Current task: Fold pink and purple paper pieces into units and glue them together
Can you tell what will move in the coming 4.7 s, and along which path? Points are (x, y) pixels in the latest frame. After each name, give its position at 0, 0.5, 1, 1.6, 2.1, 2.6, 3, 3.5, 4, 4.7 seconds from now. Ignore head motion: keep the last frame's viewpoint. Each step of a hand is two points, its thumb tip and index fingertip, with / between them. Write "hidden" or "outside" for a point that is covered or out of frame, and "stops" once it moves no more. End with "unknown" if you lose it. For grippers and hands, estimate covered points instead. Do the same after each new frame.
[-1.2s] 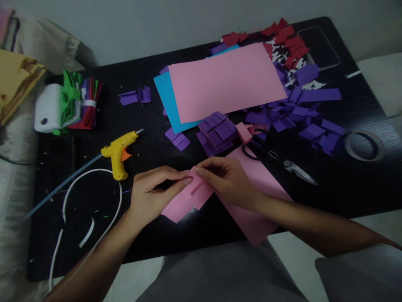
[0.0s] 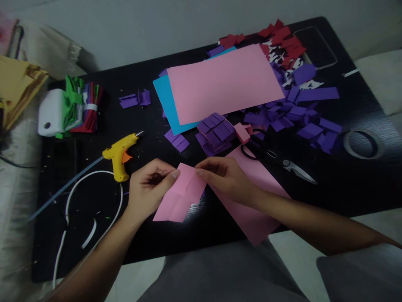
small creased pink paper strip: (180, 194) (182, 197) (184, 203) (187, 206) (185, 207) (187, 206) (190, 206) (190, 208) (192, 207) (193, 203)
left hand: (177, 172)/(175, 177) (180, 172)/(182, 174) (184, 174)/(184, 178) (183, 175)/(183, 178) (180, 171)/(178, 178) (180, 172)/(179, 176) (183, 176)/(183, 180) stops
right hand: (193, 173)/(192, 173) (191, 177)/(191, 179) (189, 178)/(191, 182) (189, 177)/(194, 181) (196, 182)/(189, 173) (197, 172)/(192, 172) (191, 175)/(194, 179) (192, 177)/(196, 181) (188, 183)/(199, 187) (189, 182)/(200, 188)

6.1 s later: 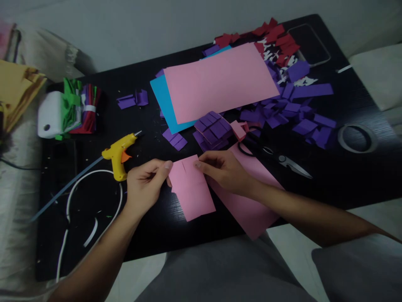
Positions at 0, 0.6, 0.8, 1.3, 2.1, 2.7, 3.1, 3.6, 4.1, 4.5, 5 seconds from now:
small creased pink paper strip: (192, 188) (208, 143) (206, 154) (184, 158) (184, 140) (180, 137) (180, 137) (184, 136) (177, 132) (177, 138) (196, 123)
pink and purple folded paper unit: hidden (187, 185) (184, 181) (147, 145) (183, 170) (185, 168) (185, 167) (185, 168) (185, 166) (187, 169) (184, 160)
left hand: (171, 163)/(171, 176) (183, 192)/(189, 175) (181, 187)/(183, 176) (146, 157)/(139, 143) (183, 177)/(184, 159) (178, 168)/(172, 170) (178, 167)/(174, 169) (181, 166)/(178, 172) (180, 167)/(175, 164) (179, 167)/(176, 160) (170, 158)/(165, 150)
right hand: (191, 165)/(196, 171) (229, 131)/(223, 134) (236, 137)/(216, 145) (196, 181)/(192, 152) (193, 177)/(189, 154) (196, 171)/(192, 153) (195, 171)/(195, 143) (195, 174)/(200, 148) (193, 173)/(201, 148) (198, 160)/(201, 158) (207, 146)/(213, 136)

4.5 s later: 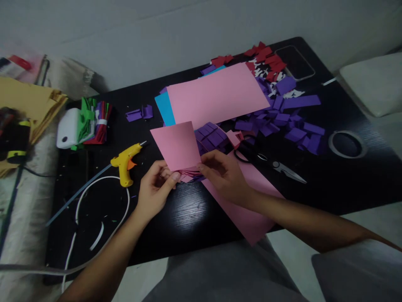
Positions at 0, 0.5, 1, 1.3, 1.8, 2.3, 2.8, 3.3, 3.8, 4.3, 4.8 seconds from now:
small creased pink paper strip: (178, 147) (194, 133) (182, 154) (181, 149) (184, 151) (176, 162) (149, 201) (144, 199) (161, 199) (155, 196) (155, 199)
pink and purple folded paper unit: (187, 175) (178, 166) stops
left hand: (180, 173)/(177, 167) (172, 165)/(167, 157) (180, 180)/(165, 156) (179, 177)/(162, 161) (182, 176)/(164, 167) (176, 177)/(175, 169) (152, 151)/(161, 154) (143, 162)/(150, 169) (155, 162)/(163, 168) (151, 158)/(156, 166) (150, 156)/(154, 166)
right hand: (197, 166)/(200, 165) (204, 154)/(210, 145) (191, 178)/(199, 157) (191, 177)/(200, 161) (190, 176)/(200, 162) (195, 171)/(194, 171) (159, 147)/(159, 154) (198, 150)/(197, 156) (173, 159)/(171, 162) (174, 156)/(174, 159) (181, 152)/(179, 158)

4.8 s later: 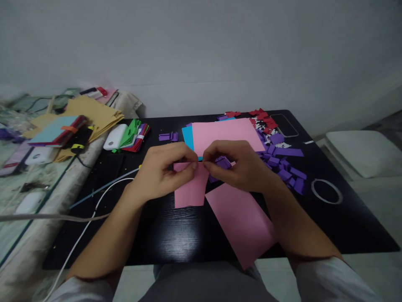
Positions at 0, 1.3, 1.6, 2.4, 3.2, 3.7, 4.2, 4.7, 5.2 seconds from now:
small creased pink paper strip: (190, 186) (191, 185) (202, 184) (212, 184) (211, 177) (196, 158) (201, 160) (200, 151) (202, 178)
left hand: (192, 162)/(193, 168) (191, 159)/(192, 165) (191, 166)/(194, 171) (193, 164)/(193, 169) (192, 161)/(204, 145) (186, 140)/(186, 140) (188, 146)/(189, 137) (193, 148)/(192, 135) (197, 153)/(198, 154)
right hand: (209, 164)/(209, 166) (206, 161)/(206, 162) (207, 166)/(208, 169) (202, 165)/(201, 167) (208, 148)/(211, 148) (231, 120)/(206, 134) (207, 148)/(214, 138) (208, 146)/(206, 138) (200, 153)/(204, 155)

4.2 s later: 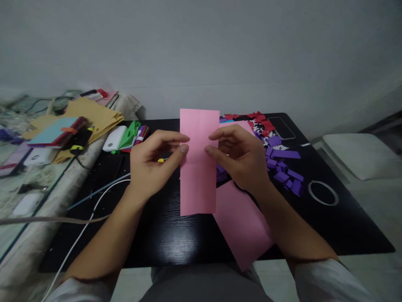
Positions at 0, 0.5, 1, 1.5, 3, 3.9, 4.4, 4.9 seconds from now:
small creased pink paper strip: (199, 162) (198, 153) (199, 179) (197, 165) (198, 151) (201, 136) (199, 152) (200, 148)
left hand: (186, 148)/(188, 139) (191, 150)/(190, 137) (195, 155)/(196, 156) (184, 142)/(185, 139) (191, 150)/(197, 151) (193, 148)/(180, 130) (191, 149)/(194, 142) (194, 150)/(191, 146)
right hand: (205, 150)/(211, 141) (205, 148)/(204, 140) (198, 155)/(202, 157) (205, 150)/(204, 137) (203, 153)/(197, 157) (202, 149)/(206, 142) (207, 145)/(206, 141) (203, 152)/(202, 146)

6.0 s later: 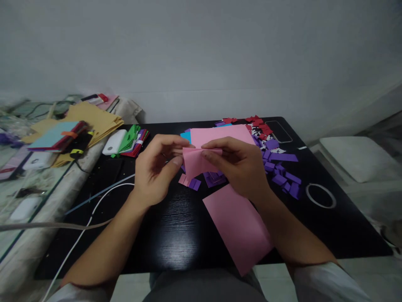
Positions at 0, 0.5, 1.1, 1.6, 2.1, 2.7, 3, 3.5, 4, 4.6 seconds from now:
small creased pink paper strip: (200, 161) (199, 164) (197, 166) (196, 166) (196, 169) (195, 169) (192, 169) (192, 170) (191, 170) (194, 173)
left hand: (185, 157)/(190, 142) (193, 158)/(194, 151) (193, 158)/(193, 156) (192, 157)/(193, 156) (193, 158)/(195, 158) (194, 159)/(196, 159) (189, 157)/(191, 158) (194, 159)/(195, 159) (193, 158)/(194, 159) (197, 162)/(199, 164)
right hand: (201, 153)/(202, 149) (199, 157)/(200, 152) (199, 157)/(199, 156) (200, 157)/(201, 155) (199, 158)/(199, 158) (197, 161)/(198, 159) (196, 160)/(200, 157) (196, 161)/(199, 158) (200, 159)/(201, 158) (203, 164)/(204, 166)

